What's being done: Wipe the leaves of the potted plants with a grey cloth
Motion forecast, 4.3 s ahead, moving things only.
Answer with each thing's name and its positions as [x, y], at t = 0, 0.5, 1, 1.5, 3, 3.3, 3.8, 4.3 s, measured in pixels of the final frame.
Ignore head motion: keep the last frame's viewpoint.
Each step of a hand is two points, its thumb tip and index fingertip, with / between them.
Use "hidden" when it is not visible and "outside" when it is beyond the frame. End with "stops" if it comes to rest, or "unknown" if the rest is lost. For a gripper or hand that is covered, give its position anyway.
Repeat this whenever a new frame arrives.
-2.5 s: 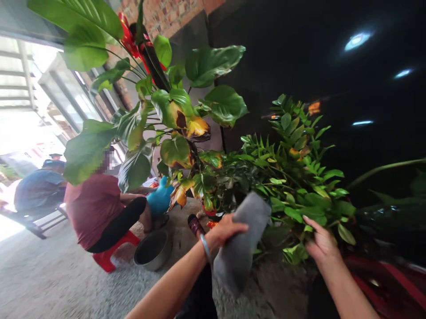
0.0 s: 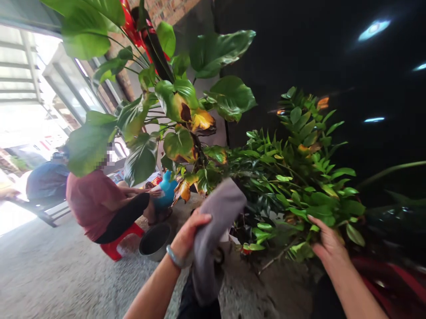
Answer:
grey cloth: [214, 232] [229, 257] [243, 250] [248, 242] [244, 222] [240, 277] [228, 265] [231, 244]
left hand: [212, 217]/[215, 213] [233, 235]/[234, 230] [253, 235]/[250, 228] [262, 228]/[260, 222] [248, 214]/[247, 212] [249, 265]/[249, 257] [230, 237]/[231, 240] [228, 220]/[229, 223]

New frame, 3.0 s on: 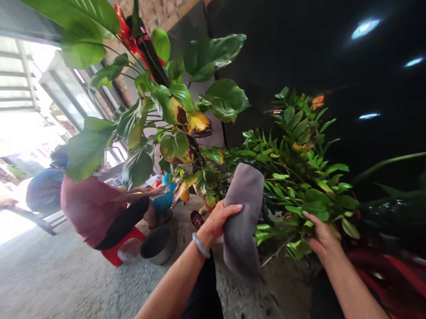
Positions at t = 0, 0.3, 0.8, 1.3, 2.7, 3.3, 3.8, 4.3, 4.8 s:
grey cloth: [242, 220] [239, 273] [228, 263] [231, 242] [250, 264] [242, 265] [236, 268] [220, 266] [232, 268]
left hand: [245, 212]/[245, 210] [247, 262]/[248, 254] [229, 236]/[230, 238] [227, 219]/[228, 222] [256, 249]/[260, 222] [250, 254]/[256, 226] [238, 256]/[246, 229] [220, 252]/[228, 229] [231, 258]/[236, 235]

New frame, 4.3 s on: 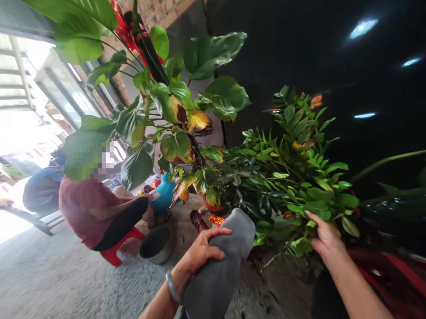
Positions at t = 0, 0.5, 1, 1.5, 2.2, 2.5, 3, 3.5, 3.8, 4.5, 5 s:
grey cloth: [221, 265] [233, 266] [241, 232] [250, 207] [280, 217] [251, 241] [247, 260] [251, 259] [238, 215] [244, 254] [224, 240]
left hand: [221, 251]/[229, 228] [232, 257]/[236, 234] [236, 222]/[238, 201] [246, 201]/[245, 182] [282, 208]/[283, 189] [249, 229]/[257, 210] [247, 248]/[255, 228] [243, 262]/[261, 251] [237, 218]/[239, 201] [239, 260]/[251, 243] [221, 237]/[223, 218]

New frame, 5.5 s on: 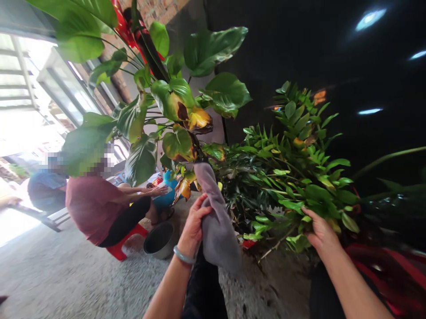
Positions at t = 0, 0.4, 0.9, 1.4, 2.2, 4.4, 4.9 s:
grey cloth: [216, 222] [212, 225] [237, 244] [245, 240] [263, 182] [239, 252] [237, 256]
left hand: [213, 213]/[210, 197] [206, 217]/[207, 198] [228, 234]/[235, 214] [242, 225]/[248, 210] [259, 178]/[257, 161] [241, 239]/[252, 224] [232, 249]/[246, 238]

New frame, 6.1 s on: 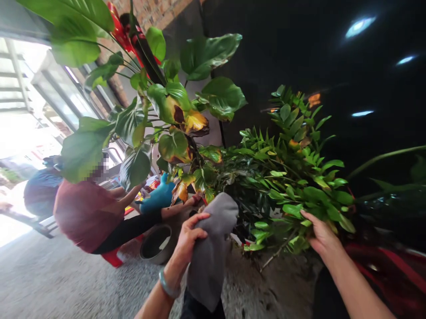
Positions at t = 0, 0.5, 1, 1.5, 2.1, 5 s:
grey cloth: [211, 248] [226, 252] [224, 221] [238, 199] [261, 220] [262, 240]
left hand: [205, 231]/[209, 214] [221, 243]/[223, 225] [220, 216]/[219, 200] [235, 206]/[234, 189] [257, 227]/[258, 207] [250, 270]/[250, 245]

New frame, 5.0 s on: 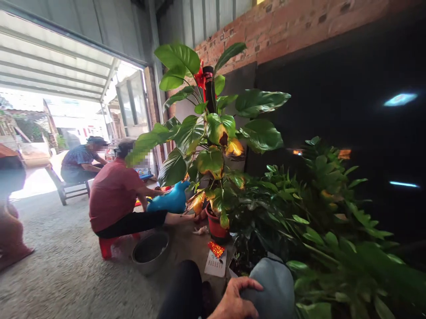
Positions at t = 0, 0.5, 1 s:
grey cloth: [272, 289] [269, 293] [280, 292]
left hand: outside/[256, 289] [252, 311]/[255, 282] outside/[265, 264]

